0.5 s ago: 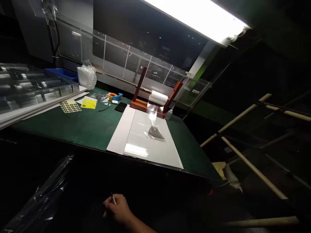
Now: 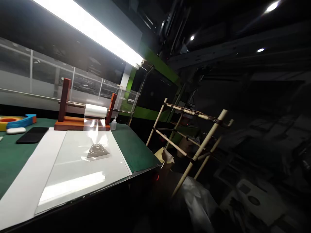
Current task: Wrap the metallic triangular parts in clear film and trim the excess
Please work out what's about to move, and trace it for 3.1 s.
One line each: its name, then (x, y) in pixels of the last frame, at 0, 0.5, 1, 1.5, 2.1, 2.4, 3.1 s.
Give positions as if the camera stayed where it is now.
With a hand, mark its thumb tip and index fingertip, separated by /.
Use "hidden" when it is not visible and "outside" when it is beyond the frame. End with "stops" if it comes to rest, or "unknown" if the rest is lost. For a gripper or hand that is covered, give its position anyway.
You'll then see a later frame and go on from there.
craft knife with pale handle: (70, 228) (95, 183) (111, 155) (108, 154) (108, 155) (113, 176) (119, 161)
shiny triangular part: (98, 151) (98, 151) (97, 153) (96, 153) (94, 153) (94, 163) (97, 171)

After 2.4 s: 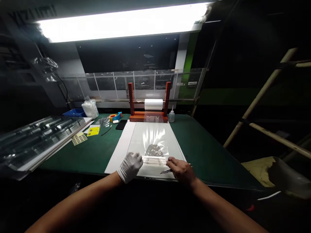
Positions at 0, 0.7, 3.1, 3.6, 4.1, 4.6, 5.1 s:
craft knife with pale handle: (170, 171) (174, 159) outside outside outside (233, 144) (213, 145)
shiny triangular part: (155, 151) (156, 160) hidden hidden hidden hidden (161, 147)
shiny triangular part: hidden hidden hidden hidden (228, 116) (187, 149) (173, 151)
small plastic sprue tab: hidden hidden hidden hidden (259, 113) (206, 145) (192, 148)
right hand: (172, 164)/(166, 164) (168, 161)/(169, 163) outside outside (272, 110)/(264, 111) (212, 142)/(209, 142) (196, 145)/(194, 145)

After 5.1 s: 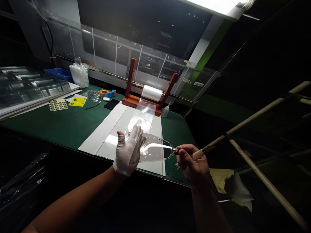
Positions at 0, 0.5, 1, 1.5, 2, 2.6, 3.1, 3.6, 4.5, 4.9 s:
craft knife with pale handle: (198, 155) (183, 160) (180, 161) (177, 163) (176, 166) (176, 167) (182, 166) (184, 168) (192, 181) (195, 184)
shiny triangular part: (155, 148) (145, 151) (141, 152) (140, 152) (143, 154) (143, 156) (144, 156) (151, 171) (155, 178) (156, 179)
small plastic sprue tab: (175, 151) (166, 159) (163, 160) (161, 161) (160, 163) (161, 163) (163, 162) (159, 172) (164, 177) (165, 177)
left hand: (117, 131)/(139, 125) (107, 133)/(132, 122) (101, 135)/(124, 120) (102, 134)/(124, 121) (109, 132)/(129, 127) (110, 133)/(130, 127) (110, 132)/(131, 127) (145, 188)/(161, 148) (162, 218)/(166, 163) (160, 206)/(168, 162)
right hand: (180, 150)/(178, 149) (169, 156)/(169, 156) (165, 158)/(166, 156) (164, 159)/(164, 158) (164, 162)/(165, 162) (166, 163)/(166, 163) (166, 161)/(168, 161) (160, 170)/(162, 170) (167, 182)/(167, 179) (167, 183)/(171, 182)

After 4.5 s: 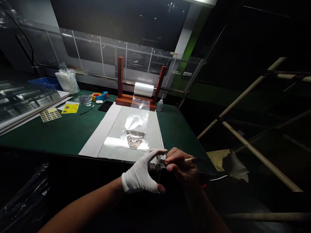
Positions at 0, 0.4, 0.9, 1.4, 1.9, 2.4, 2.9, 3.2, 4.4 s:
craft knife with pale handle: (189, 161) (191, 164) (278, 211) (211, 181) (178, 166) (162, 160) (160, 160) (161, 161) (159, 144)
shiny triangular part: (156, 166) (157, 167) (136, 145) (145, 153) (155, 163) (153, 167) (152, 168) (152, 167) (148, 151)
small plastic sprue tab: (164, 162) (165, 163) (226, 172) hidden hidden hidden hidden hidden hidden
left hand: (167, 199)/(165, 152) (164, 190)/(167, 150) (153, 153)/(142, 132) unknown
right hand: (166, 166)/(167, 164) (167, 168)/(170, 166) (211, 180)/(214, 181) (290, 163)/(275, 169) (166, 183)/(170, 163) (150, 196)/(161, 162) (149, 198)/(163, 166) (150, 196)/(166, 170) (147, 146)/(150, 137)

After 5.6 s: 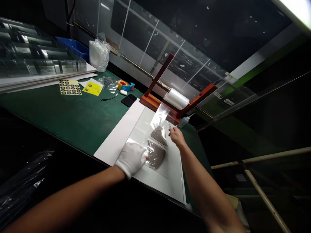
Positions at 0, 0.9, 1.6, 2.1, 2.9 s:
craft knife with pale handle: (171, 128) (162, 144) (155, 170) (153, 188) (169, 205)
shiny triangular part: (155, 155) (155, 155) (157, 156) (156, 170) (148, 178)
left hand: (150, 156)/(147, 150) (147, 144)/(149, 132) (146, 144)/(144, 137) (145, 160)/(143, 152) (147, 192)/(137, 186)
right hand: (166, 131)/(167, 133) (167, 146)/(164, 147) (153, 172)/(152, 156) (157, 193)/(150, 172) (163, 202)/(159, 187)

